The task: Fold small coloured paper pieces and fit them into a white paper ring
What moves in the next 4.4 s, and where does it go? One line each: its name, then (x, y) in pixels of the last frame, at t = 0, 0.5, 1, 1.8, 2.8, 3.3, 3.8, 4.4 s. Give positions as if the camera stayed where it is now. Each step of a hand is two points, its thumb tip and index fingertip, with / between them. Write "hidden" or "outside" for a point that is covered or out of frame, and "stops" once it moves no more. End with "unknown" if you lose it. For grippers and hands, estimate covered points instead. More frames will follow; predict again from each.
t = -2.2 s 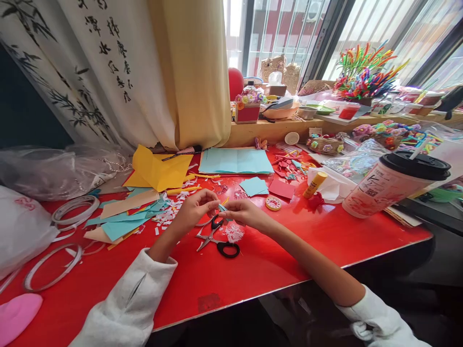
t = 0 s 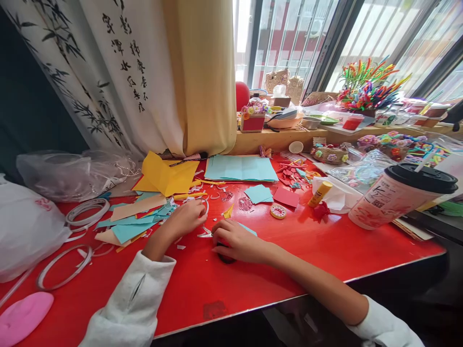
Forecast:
black-handled scissors: (216, 241) (215, 231) (209, 252) (207, 261) stops
thin white ring of tape: (203, 208) (201, 187) (182, 182) (245, 216) (267, 189) (263, 218) (249, 225) (254, 226)
folded light blue paper piece: (248, 230) (248, 230) (248, 230) (248, 230) (253, 234) (229, 202) (235, 207) (231, 211)
left hand: (206, 214)/(203, 220) (206, 194)/(204, 199) (182, 181)/(184, 184) (230, 211)/(228, 213) (244, 232)/(253, 233) (229, 207)/(229, 198) (236, 212)/(234, 202) (233, 210)/(231, 204)
right hand: (215, 250)/(216, 245) (218, 243)/(219, 238) (218, 260)/(208, 252) (243, 208)/(241, 208) (259, 186)/(256, 188) (251, 201)/(246, 204) (239, 206)/(240, 213) (239, 210)/(242, 217)

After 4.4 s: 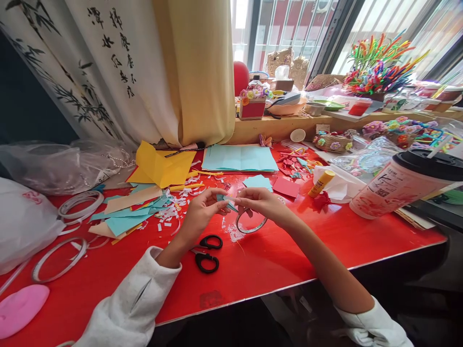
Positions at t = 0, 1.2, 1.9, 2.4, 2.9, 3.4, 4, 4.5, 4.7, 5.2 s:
left hand: (229, 201)/(227, 194) (229, 202)/(234, 196) (228, 205)/(235, 196) (228, 209)/(237, 199) (225, 215)/(238, 199) (227, 211)/(237, 198) (231, 209)/(238, 197) (230, 205)/(236, 197) stops

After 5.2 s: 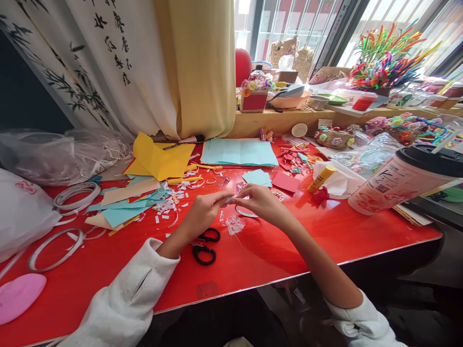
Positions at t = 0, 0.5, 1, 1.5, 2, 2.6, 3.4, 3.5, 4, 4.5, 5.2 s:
folded light blue paper piece: (229, 200) (229, 198) (229, 195) (229, 193) (225, 190) (223, 193) (223, 195) (223, 195) (223, 197) stops
left hand: (227, 200)/(236, 194) (229, 202)/(238, 196) (229, 206)/(240, 200) (219, 192)/(226, 187) (223, 189)/(227, 185) (228, 197)/(229, 190) (228, 195)/(229, 191) (228, 195)/(229, 191) (226, 196)/(228, 191) (231, 200)/(231, 197) (226, 196)/(227, 200)
right hand: (231, 200)/(235, 204) (232, 201)/(238, 205) (235, 203)/(243, 209) (237, 196)/(241, 207) (241, 192)/(239, 202) (241, 193)/(244, 208) (238, 196)/(245, 211) (238, 196)/(246, 211) (236, 199)/(240, 212) (237, 199)/(236, 204) (238, 198)/(236, 202)

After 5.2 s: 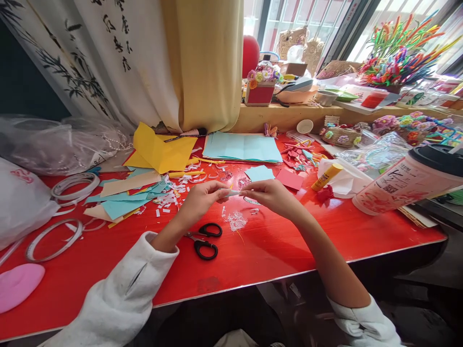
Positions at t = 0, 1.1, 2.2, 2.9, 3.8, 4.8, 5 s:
black-handled scissors: (202, 239) (202, 239) (202, 239) (227, 221) (240, 194) stops
thin white ring of tape: (250, 199) (240, 192) (207, 182) (211, 175) (215, 182) (222, 191) (222, 191)
folded light blue paper piece: (229, 194) (223, 204) (209, 198) (206, 187) (204, 195) (206, 204) (205, 204)
left hand: (230, 191)/(230, 195) (232, 191)/(234, 197) (223, 182)/(219, 191) (215, 176)/(213, 169) (215, 185)/(219, 166) (218, 195)/(225, 174) (218, 195)/(225, 175)
right hand: (242, 193)/(240, 197) (243, 193)/(228, 179) (217, 233)/(217, 228) (237, 237)/(219, 220) (243, 200)/(236, 202) (243, 200)/(240, 203) (243, 201)/(240, 204)

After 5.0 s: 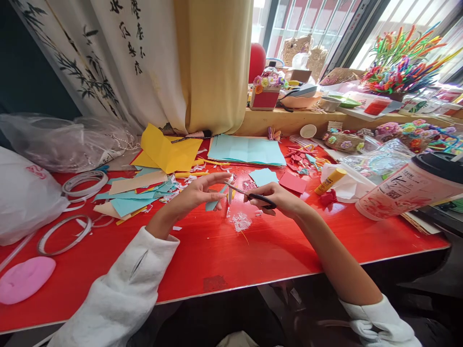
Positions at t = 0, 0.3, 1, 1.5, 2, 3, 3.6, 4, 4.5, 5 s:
black-handled scissors: (249, 196) (249, 195) (244, 198) (242, 201) (262, 176) (242, 202) (242, 202) (251, 191) (260, 180) (249, 205)
thin white ring of tape: (229, 192) (228, 190) (231, 185) (226, 192) (208, 193) (218, 188) (218, 188) (219, 192) (212, 190) (204, 172)
folded light blue paper piece: (213, 203) (212, 200) (213, 200) (214, 194) (207, 176) (227, 200) (232, 198) (229, 211) (219, 226) (219, 226)
left hand: (226, 195)/(232, 176) (225, 192)/(230, 166) (226, 191)/(230, 164) (223, 187)/(225, 157) (212, 179)/(214, 168) (231, 187)/(226, 189) (231, 190)/(223, 177) (233, 200)/(233, 192) (220, 201)/(221, 197) (207, 173)/(205, 174)
right hand: (250, 202)/(247, 205) (248, 202)/(240, 198) (253, 201)/(232, 204) (251, 204)/(229, 205) (263, 180)/(247, 166) (231, 208)/(232, 212) (233, 207)/(241, 213) (239, 193)/(237, 195) (250, 182)/(247, 185) (249, 213)/(243, 194)

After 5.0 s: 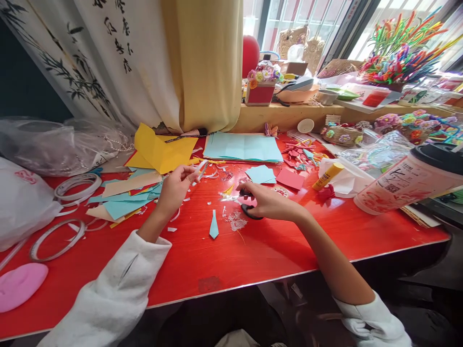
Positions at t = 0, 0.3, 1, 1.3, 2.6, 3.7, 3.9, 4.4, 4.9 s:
black-handled scissors: (244, 203) (235, 213) (240, 214) stops
thin white ring of tape: (197, 172) (197, 164) (211, 173) (190, 158) (218, 187) (198, 168) (199, 168) (199, 169) (204, 172)
folded light blue paper piece: (214, 227) (214, 227) (214, 227) (214, 227) (214, 227) (211, 231) (207, 232) (214, 224) (213, 237)
left hand: (199, 172)/(197, 174) (184, 164)/(185, 166) (194, 167)/(196, 170) (175, 162)/(177, 161) (220, 191)/(223, 187) (203, 173)/(200, 156) (204, 174)/(201, 157) (204, 174)/(203, 161) (208, 176)/(207, 168)
right hand: (244, 212)/(238, 192) (240, 218)/(230, 206) (235, 194)/(230, 203) (261, 171)/(255, 162) (226, 187)/(222, 191) (221, 225)/(208, 227) (213, 230)/(208, 231) (213, 220)/(206, 212) (238, 213)/(237, 207)

